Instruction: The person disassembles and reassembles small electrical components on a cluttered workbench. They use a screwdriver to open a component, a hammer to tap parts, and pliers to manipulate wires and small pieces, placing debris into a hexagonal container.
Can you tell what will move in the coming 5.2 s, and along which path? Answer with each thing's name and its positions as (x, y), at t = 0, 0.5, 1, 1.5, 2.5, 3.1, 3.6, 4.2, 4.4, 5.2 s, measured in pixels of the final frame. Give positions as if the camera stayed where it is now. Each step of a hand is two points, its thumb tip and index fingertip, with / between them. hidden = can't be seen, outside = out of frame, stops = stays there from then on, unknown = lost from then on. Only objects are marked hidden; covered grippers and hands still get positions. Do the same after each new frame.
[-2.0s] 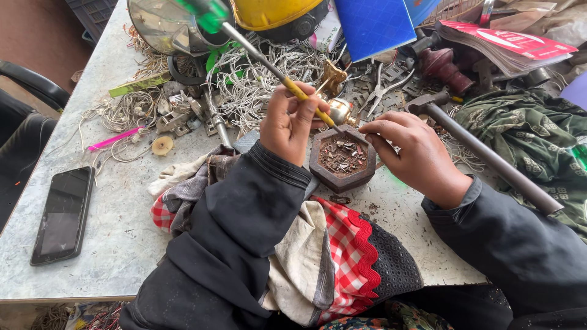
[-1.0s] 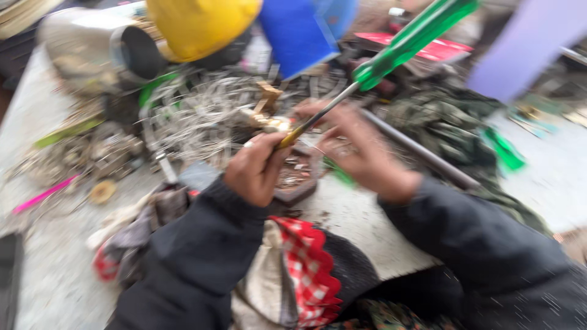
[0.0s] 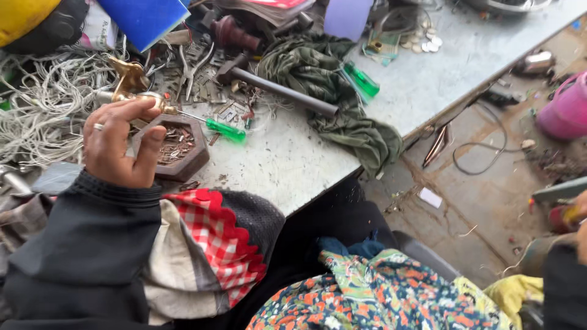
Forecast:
large green-handled screwdriver with yellow sleeve: (571, 213) (454, 122) (224, 306) (223, 323) (393, 177) (270, 324) outside (230, 285) (230, 277) (236, 269)
left hand: (163, 128)/(148, 108) (184, 175)/(156, 120) outside outside outside/(65, 278) outside outside (90, 298)/(80, 260) (108, 275)/(90, 249) (138, 257)/(113, 247)
right hand: (569, 175)/(566, 174) (449, 191)/(438, 178) (279, 295)/(277, 288) (331, 287)/(325, 286) (420, 243)/(415, 236) (336, 310)/(334, 297) (339, 314)/(333, 311) (323, 279)/(322, 298) (321, 277)/(321, 297) (313, 283)/(303, 268)

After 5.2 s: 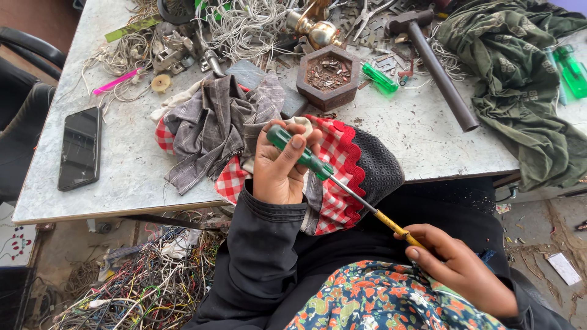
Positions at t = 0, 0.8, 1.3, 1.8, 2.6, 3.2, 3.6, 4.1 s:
large green-handled screwdriver with yellow sleeve: (353, 194) (348, 217) (366, 204) (376, 193) outside outside outside outside
left hand: (298, 140)/(284, 124) (278, 140)/(288, 146) (304, 147)/(308, 124) (329, 147)/(323, 117) outside outside outside outside
right hand: (409, 250)/(402, 234) (401, 256)/(392, 249) (422, 243)/(413, 268) (434, 235)/(425, 262) (432, 222)/(422, 206) (483, 128)/(480, 115) (374, 30)/(375, 18) (342, 42)/(322, 27)

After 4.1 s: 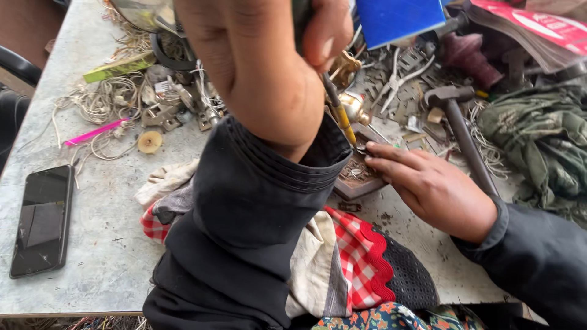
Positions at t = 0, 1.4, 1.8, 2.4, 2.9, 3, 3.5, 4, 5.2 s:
large green-handled screwdriver with yellow sleeve: (330, 89) (311, 126) (314, 125) (334, 117) (333, 106) (334, 106) (331, 114) (334, 105) (338, 123)
small metal electrical component: (361, 148) hidden hidden hidden (342, 172) (342, 172) hidden hidden hidden
left hand: outside/(320, 39) outside/(312, 56) outside/(315, 65) outside/(339, 34) outside/(327, 40) outside/(330, 34) outside/(339, 39) outside/(341, 31) outside/(353, 45)
right hand: (394, 184)/(370, 163) (400, 174)/(383, 154) (401, 173)/(383, 154) (450, 154)/(460, 130) (454, 154)/(459, 130) stops

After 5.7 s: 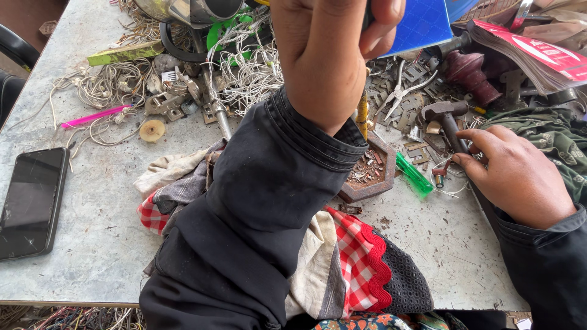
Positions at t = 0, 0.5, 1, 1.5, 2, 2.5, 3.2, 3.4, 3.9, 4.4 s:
large green-handled screwdriver with yellow sleeve: (363, 103) (364, 110) (372, 111) (372, 105) (374, 97) (366, 107) (376, 92) (375, 94) (366, 105) (365, 95)
left hand: outside/(384, 31) outside/(395, 36) outside/(415, 36) outside/(415, 33) outside/(413, 17) outside/(383, 50) outside/(383, 44) outside/(383, 47) outside/(375, 10) outside

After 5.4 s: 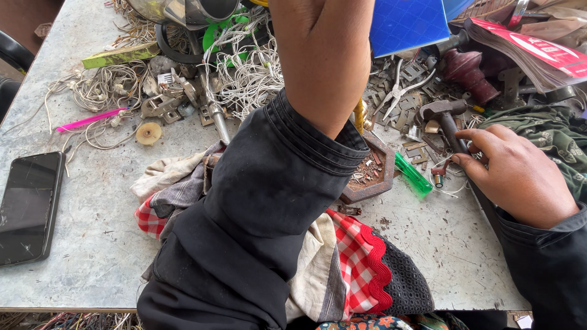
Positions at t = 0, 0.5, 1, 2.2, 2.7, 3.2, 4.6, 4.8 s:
large green-handled screwdriver with yellow sleeve: (359, 110) (359, 121) hidden outside outside outside hidden (337, 127)
hammer with dark metal handle: (460, 148) (460, 148) (460, 148) (469, 143) outside hidden hidden outside
left hand: outside/(363, 5) outside/(374, 32) outside/(400, 27) outside outside (450, 31)/(487, 24) (434, 44)/(454, 22) outside/(360, 30)
right hand: (456, 159)/(460, 134) (453, 161)/(458, 136) (456, 161)/(460, 137) (465, 161)/(475, 116) outside unknown

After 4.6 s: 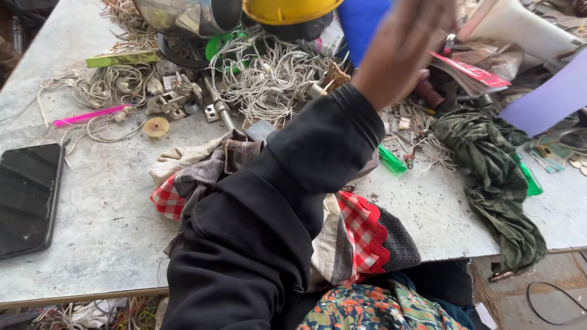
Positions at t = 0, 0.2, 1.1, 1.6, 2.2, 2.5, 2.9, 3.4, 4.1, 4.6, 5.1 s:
large green-handled screwdriver with yellow sleeve: hidden (369, 82) (363, 87) (364, 84) (386, 39) (404, 3) outside (354, 32) outside outside (254, 1)
hammer with dark metal handle: hidden (517, 19) (474, 128) stops
small metal electrical component: hidden hidden hidden (379, 124) (414, 108) (445, 92) hidden hidden hidden hidden hidden
left hand: (445, 12)/(451, 4) outside/(391, 13) outside/(379, 18) outside/(374, 21) outside outside outside outside outside outside outside

